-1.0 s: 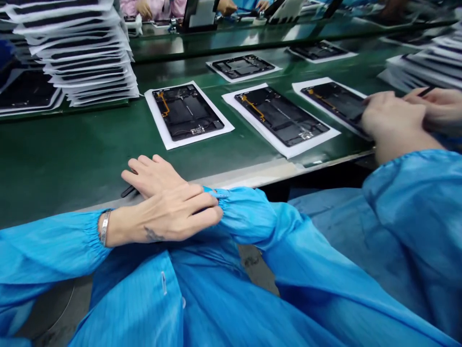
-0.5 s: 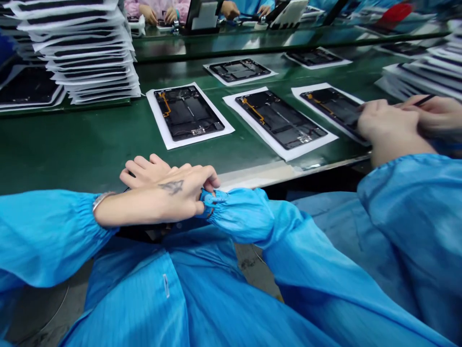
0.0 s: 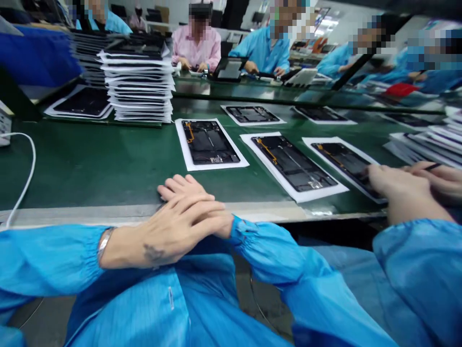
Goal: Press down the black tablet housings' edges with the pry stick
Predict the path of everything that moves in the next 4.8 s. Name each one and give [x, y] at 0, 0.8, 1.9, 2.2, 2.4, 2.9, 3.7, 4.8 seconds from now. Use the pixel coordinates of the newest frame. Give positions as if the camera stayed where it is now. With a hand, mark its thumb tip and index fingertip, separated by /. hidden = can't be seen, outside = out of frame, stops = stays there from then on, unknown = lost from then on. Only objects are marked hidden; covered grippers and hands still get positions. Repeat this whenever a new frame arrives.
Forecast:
black pry stick: hidden [199, 174] [186, 216] [190, 208] [175, 219] [142, 226] [143, 232] [138, 244]
black tablet housing on white sheet: [210, 143] [207, 144] [146, 177] [149, 178] [144, 179] [144, 178] [149, 178] [154, 178]

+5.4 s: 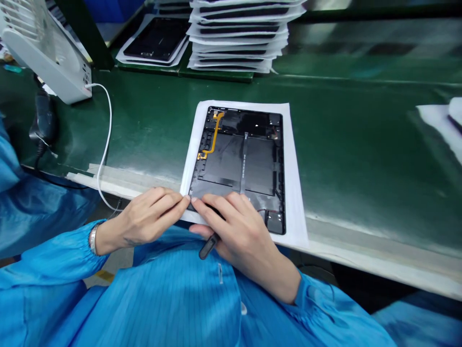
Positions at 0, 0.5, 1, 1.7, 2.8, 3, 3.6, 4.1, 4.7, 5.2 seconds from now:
black pry stick: [209, 246] hidden hidden hidden hidden hidden hidden [334, 271] [235, 259] [237, 268]
black tablet housing on white sheet: [240, 168] [234, 163] [224, 162] [221, 161] [232, 167] [228, 162] [228, 158] [230, 168] stops
left hand: [176, 212]/[194, 201] [191, 210]/[202, 177] [191, 209]/[201, 181] [193, 206]/[200, 181] [191, 205]/[200, 179] [193, 206]/[202, 180] [193, 206]/[202, 181] [171, 202]/[188, 191] [179, 207]/[197, 200] [180, 206]/[197, 200]
right hand: [194, 228]/[196, 198] [232, 210]/[202, 192] [208, 207]/[195, 201] [197, 208]/[201, 209] [207, 208]/[195, 200] [198, 212]/[201, 210] [194, 209]/[202, 213] [283, 235]/[251, 192] [224, 226]/[213, 214] [216, 230]/[207, 220]

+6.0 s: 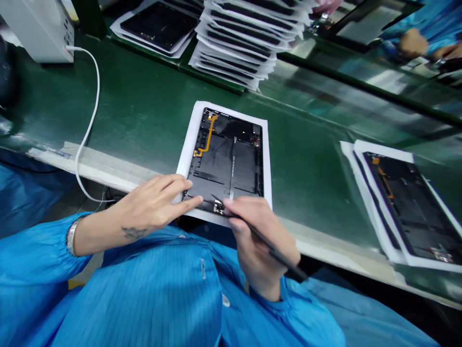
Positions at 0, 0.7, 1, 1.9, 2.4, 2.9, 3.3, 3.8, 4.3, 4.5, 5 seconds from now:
black pry stick: [261, 238] [233, 209] [242, 211] [251, 216] [253, 239] [253, 243] [246, 225] [257, 228] [261, 231] [241, 210] [230, 216]
left hand: [177, 201]/[199, 197] [182, 205]/[197, 197] [173, 201]/[188, 195] [177, 199]/[187, 196] [191, 202]/[204, 199] [188, 203]/[204, 200] [185, 202]/[200, 201] [186, 201]/[200, 202] [180, 206]/[198, 203] [169, 197]/[187, 194] [180, 195]/[183, 197]
right hand: [225, 215]/[220, 205] [205, 199]/[195, 200] [214, 201]/[207, 199] [220, 202]/[212, 205] [225, 218]/[215, 214] [224, 220]/[214, 217] [215, 210]/[210, 207] [228, 211]/[221, 213] [223, 211]/[215, 212] [214, 198]/[205, 202] [203, 202]/[194, 204]

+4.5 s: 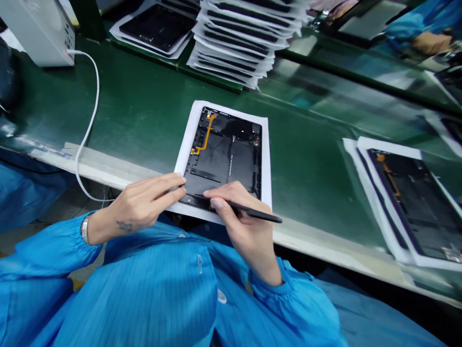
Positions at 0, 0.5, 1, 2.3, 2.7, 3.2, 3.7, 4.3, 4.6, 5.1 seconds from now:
black pry stick: [238, 207] [228, 213] [290, 195] [208, 216] [226, 232] [228, 191] [215, 192] [222, 226] [286, 234] [399, 253]
black tablet housing on white sheet: [225, 161] [225, 162] [221, 163] [228, 157] [214, 115] outside [157, 21] stops
black tablet housing on white sheet: [417, 204] [417, 204] [417, 204] [417, 204] [417, 204] [417, 204] [417, 204] [417, 204] [417, 204] outside
left hand: [168, 195]/[185, 192] [178, 193]/[182, 195] [164, 191]/[180, 192] [176, 147]/[171, 171] [168, 77]/[160, 90] outside unknown
right hand: [212, 195]/[203, 200] [200, 200]/[191, 202] [276, 190]/[257, 179] [232, 203]/[208, 205] [236, 204]/[218, 200] [236, 182]/[229, 191] [222, 187]/[220, 189] [229, 219]/[230, 217] [311, 232]/[294, 224] [438, 265]/[409, 257]

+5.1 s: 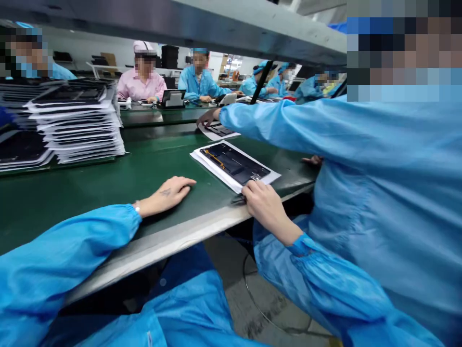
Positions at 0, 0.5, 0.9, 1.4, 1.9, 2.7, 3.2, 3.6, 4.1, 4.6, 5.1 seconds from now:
black pry stick: [239, 200] [219, 190] [208, 194] [175, 174] [177, 184] [173, 176] [188, 164] [124, 278] [107, 279] [97, 290] [99, 277]
black tablet housing on white sheet: [235, 164] [229, 163] [194, 163] [163, 164] [166, 164] [165, 159] [112, 213] [94, 222] [85, 223] [89, 221] [93, 218]
left hand: [189, 187]/[195, 186] [225, 166]/[224, 172] [184, 167]/[184, 171] [146, 167]/[138, 174] [135, 190]/[126, 199] [164, 164]/[164, 169] [88, 233]/[95, 221] [58, 255]/[70, 251] [76, 275]/[81, 279] [72, 267]/[71, 278] [71, 267]/[76, 264]
right hand: [249, 195]/[243, 198] [225, 190]/[214, 190] [203, 187]/[196, 188] [177, 175]/[169, 179] [181, 183]/[174, 188] [166, 176]/[171, 180] [176, 165]/[173, 175] [111, 277]/[86, 283] [103, 275]/[81, 274] [93, 262]/[83, 274] [83, 261]/[81, 272]

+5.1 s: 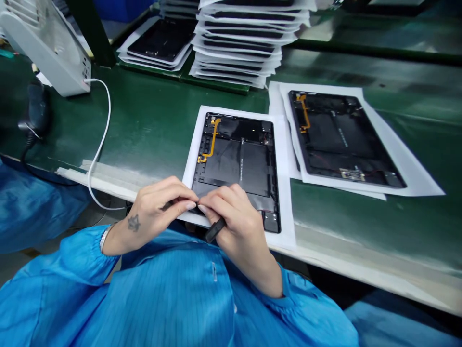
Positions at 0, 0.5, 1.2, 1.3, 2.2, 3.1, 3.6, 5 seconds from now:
black pry stick: [214, 229] [209, 246] [205, 243] [205, 243] hidden hidden hidden hidden
black tablet housing on white sheet: [237, 170] [240, 172] [240, 172] [240, 172] [224, 165] [215, 163] [216, 158] [216, 164]
left hand: [193, 201]/[198, 202] [187, 200]/[189, 200] [172, 207]/[188, 198] [173, 209]/[190, 199] [191, 212]/[204, 184] [192, 210]/[203, 185] [191, 209]/[203, 184] [190, 210]/[201, 181]
right hand: [202, 202]/[197, 209] [210, 215]/[196, 206] [208, 214]/[194, 202] [204, 214]/[193, 202] [209, 211]/[195, 196] [205, 211]/[194, 202] [199, 211]/[197, 207] [204, 210]/[196, 204]

